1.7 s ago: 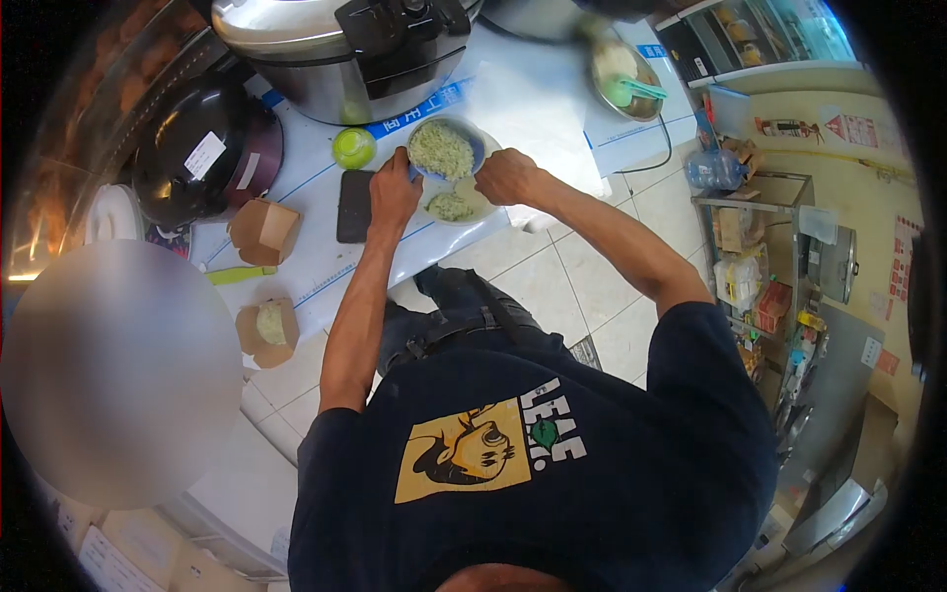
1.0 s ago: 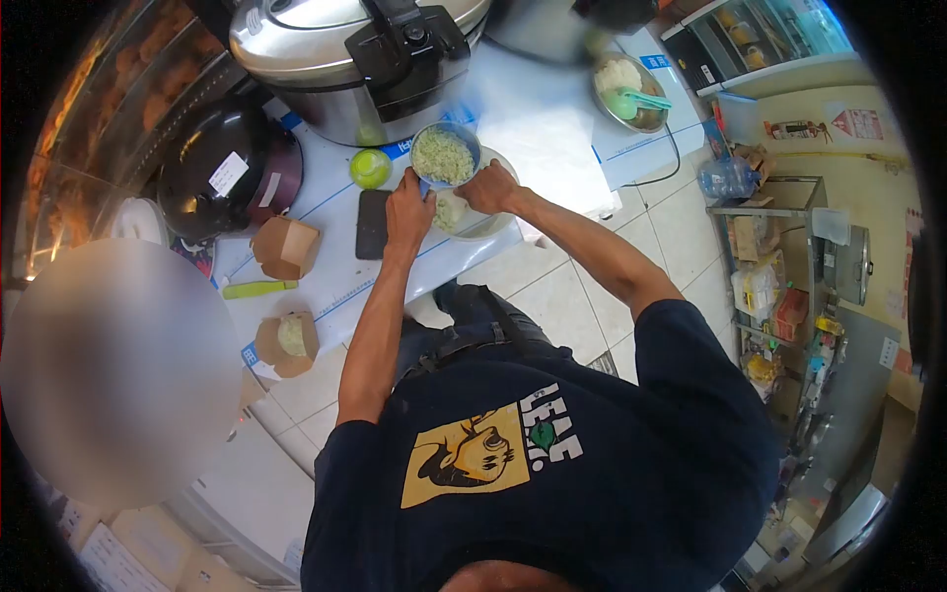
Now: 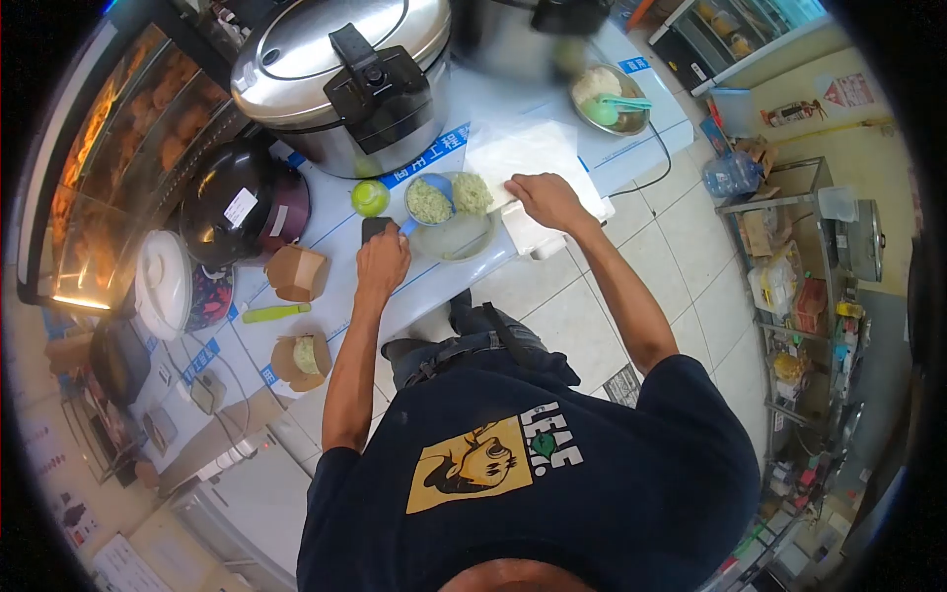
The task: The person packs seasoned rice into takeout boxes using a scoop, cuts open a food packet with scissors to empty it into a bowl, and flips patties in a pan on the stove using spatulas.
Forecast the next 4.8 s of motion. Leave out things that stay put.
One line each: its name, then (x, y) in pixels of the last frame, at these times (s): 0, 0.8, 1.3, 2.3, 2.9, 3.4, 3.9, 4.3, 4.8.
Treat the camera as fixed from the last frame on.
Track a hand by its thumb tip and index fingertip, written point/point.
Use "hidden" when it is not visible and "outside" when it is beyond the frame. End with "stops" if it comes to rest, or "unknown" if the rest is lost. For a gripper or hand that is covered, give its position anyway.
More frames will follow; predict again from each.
blue plastic scoop: (428, 201) (434, 201) (432, 208) (439, 199) (435, 206) (437, 208) (409, 218) (345, 257) (291, 279)
white rice paddle: (478, 194) (475, 165) (453, 198) (458, 186) (461, 193) (458, 193) (463, 228) stops
left hand: (401, 236)/(395, 235) (405, 233)/(398, 236) (412, 233)/(403, 236) (418, 223)/(407, 228) (414, 233)/(404, 236) (415, 234)/(403, 237) (388, 256)/(381, 259) (350, 307)/(346, 303) (275, 278)/(267, 273)
right hand: (508, 187)/(517, 195) (496, 190)/(496, 191) (474, 207)/(481, 218) (480, 197)/(489, 207) (484, 204)/(486, 214) (483, 201)/(492, 211) (464, 219)/(477, 203) (357, 283)/(350, 282) (307, 299)/(303, 306)

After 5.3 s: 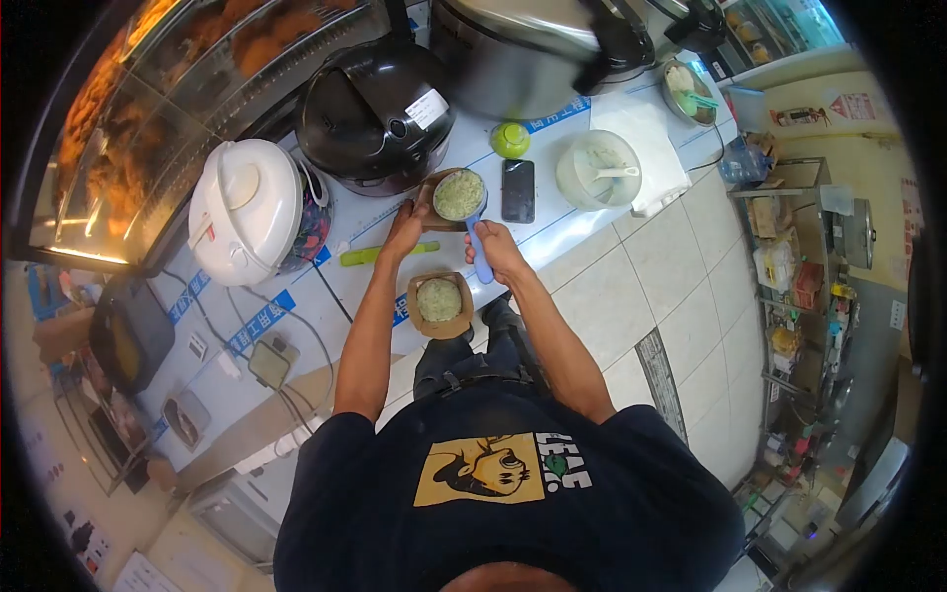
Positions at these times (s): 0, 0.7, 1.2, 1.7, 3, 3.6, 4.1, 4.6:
blue plastic scoop: (462, 201) (467, 200) (477, 208) (486, 199) (515, 154) (585, 183) (610, 169) (588, 167)
brown paper takeout box: (436, 203) (440, 200) (457, 203) (472, 194) (491, 174) (453, 222) (361, 308) (368, 348)
left hand: (424, 202)/(417, 202) (420, 194)/(423, 193) (434, 198)/(428, 197) (452, 198)/(446, 197) (458, 228)/(452, 194) (410, 280)/(408, 243) (340, 355)/(333, 327) (356, 391)/(347, 370)
right hand: (476, 223)/(468, 233) (483, 221)/(476, 228) (492, 221)/(485, 230) (498, 211)/(491, 213) (539, 284)/(566, 240) (619, 283)/(584, 272) (622, 201)/(623, 199) (443, 313)/(445, 278)

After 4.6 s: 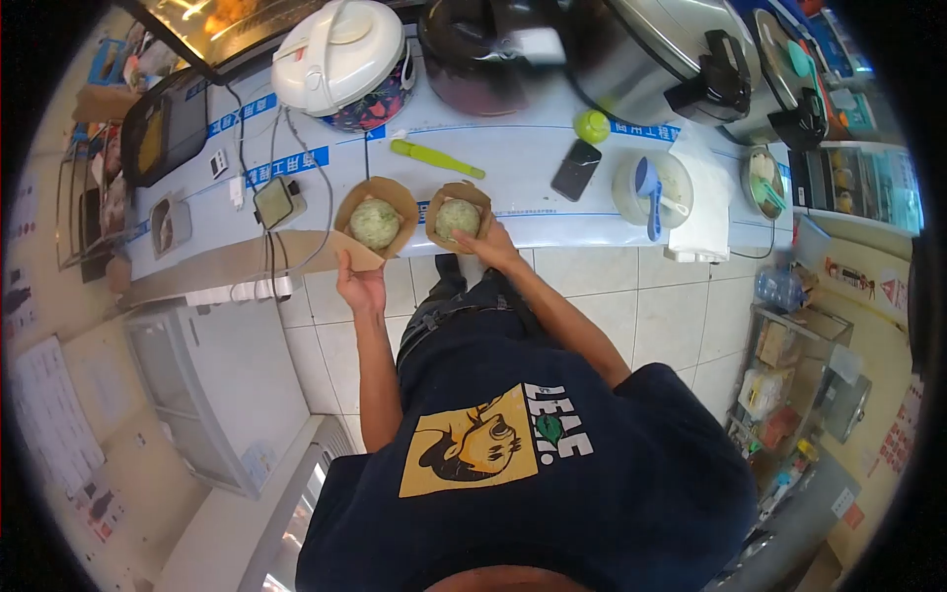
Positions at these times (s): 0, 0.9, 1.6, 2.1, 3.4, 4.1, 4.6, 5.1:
brown paper takeout box: (374, 222) (609, 286) (783, 251) (832, 240) (786, 5) hidden outside outside
brown paper takeout box: (459, 218) (784, 241) (856, 235) (869, 235) outside hidden outside outside
left hand: (341, 253)/(344, 233) (606, 278)/(614, 271) (804, 300)/(797, 305) (837, 233)/(832, 227) (786, 3)/(781, 1) unknown
right hand: (458, 229)/(476, 203) (814, 259)/(782, 234) (877, 290)/(866, 283) (878, 240)/(870, 235) unknown

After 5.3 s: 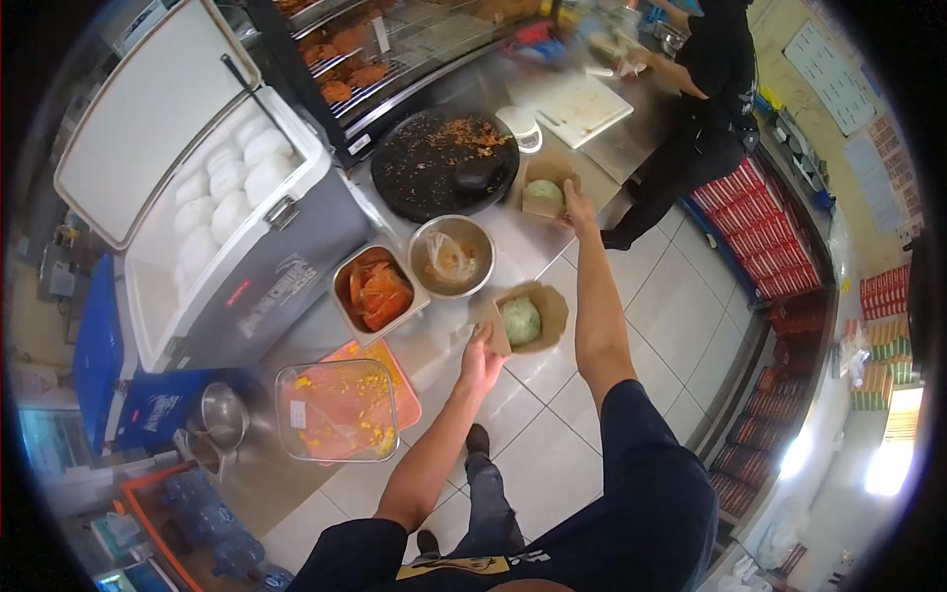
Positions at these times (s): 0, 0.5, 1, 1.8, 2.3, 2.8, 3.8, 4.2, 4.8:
brown paper takeout box: (524, 320) (522, 223) (510, 217) (510, 217) (510, 217) (510, 217) (510, 217) (510, 217) hidden
left hand: (488, 323)/(493, 313) (503, 262)/(503, 268) (395, 536)/(393, 536) (200, 586)/(206, 568) (187, 534)/(172, 521) (209, 531)/(214, 518) (623, 523)/(622, 499) (785, 406)/(776, 390) (818, 195)/(809, 195)
right hand: (572, 182)/(567, 198) (544, 222)/(548, 219) (486, 387)/(488, 393) (178, 586)/(172, 573) (143, 508)/(153, 514) outside (546, 583)/(554, 579) (671, 514)/(677, 506) (819, 298)/(814, 301)

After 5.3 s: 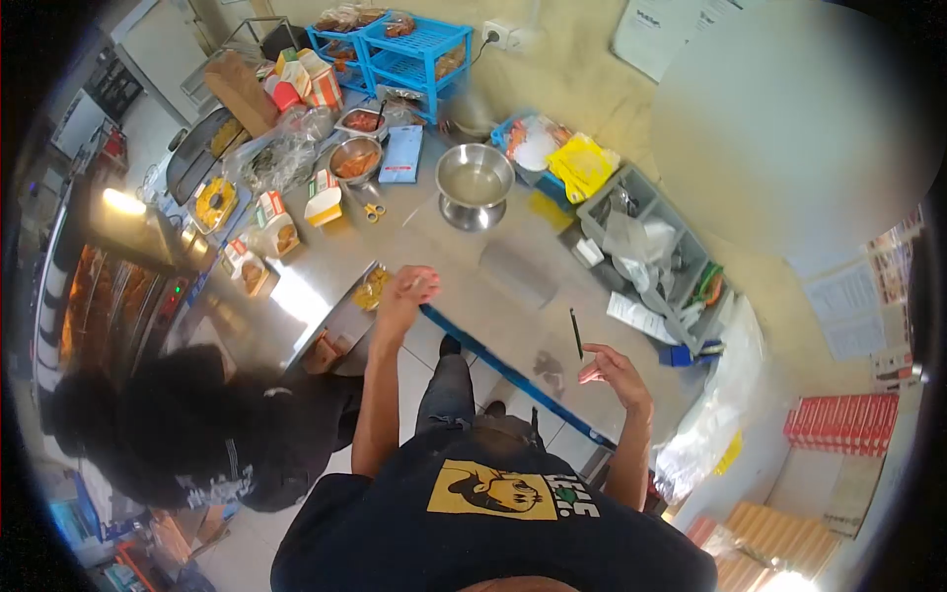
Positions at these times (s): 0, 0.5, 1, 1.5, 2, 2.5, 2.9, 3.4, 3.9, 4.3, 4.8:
yellow-handled scissors: (373, 209) (371, 211) (368, 214) (382, 149) (475, 135) (502, 104) (528, 118) (569, 138) (579, 150) (510, 255) outside
left hand: (428, 274)/(432, 272) (396, 164)/(391, 170) (380, 218)/(362, 225) (396, 154)/(393, 156) (354, 75)/(362, 84) (431, 112)/(431, 123) (449, 122)/(444, 132) (456, 167)/(450, 179) (461, 173)/(455, 181) (487, 379)/(470, 368) outside
right hand: (600, 357)/(587, 351) (559, 217)/(549, 229) (437, 157)/(425, 158) (398, 151)/(399, 144) (468, 140)/(472, 139) (492, 96)/(492, 123) (526, 107)/(517, 133) (576, 128)/(560, 158) (587, 146)/(570, 147) (519, 259)/(504, 283) outside

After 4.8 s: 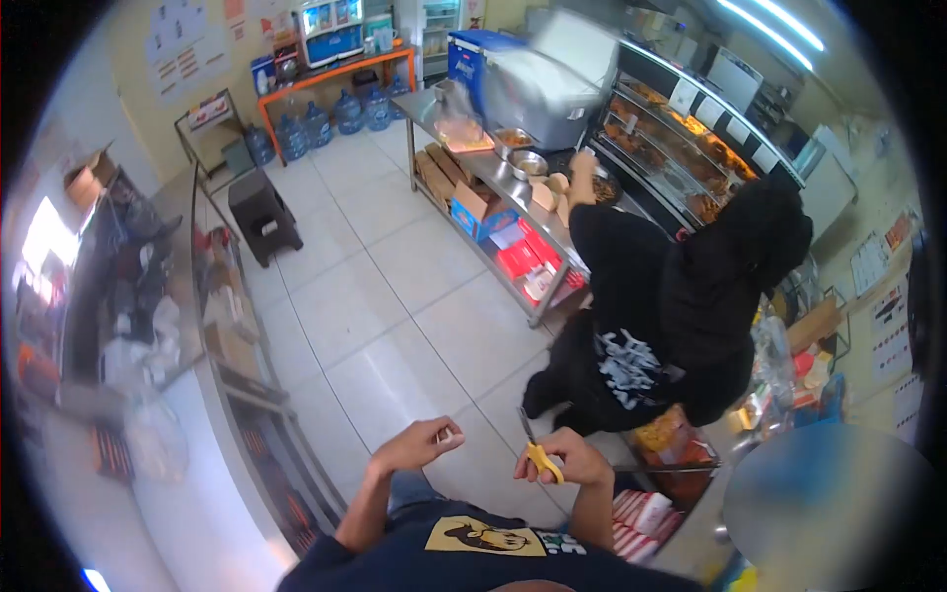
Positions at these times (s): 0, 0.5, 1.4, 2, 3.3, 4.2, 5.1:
yellow-handled scissors: (539, 453) (453, 230) (525, 129) (522, 127) (525, 138) (515, 111) (416, 57)
orange food packet: hidden hidden (510, 130) (510, 119) (515, 126) (500, 112) (407, 60)
left hand: (467, 446)/(461, 442) (364, 240)/(365, 248) (445, 98)/(446, 104) (509, 111)/(511, 116) (516, 121)/(514, 124) (507, 109)/(508, 114) (411, 58)/(413, 59)
right hand: (541, 483)/(535, 473) (446, 231)/(445, 229) (517, 129)/(527, 130) (517, 123)/(526, 129) (520, 135)/(529, 141) (510, 109)/(521, 113) (413, 58)/(419, 56)

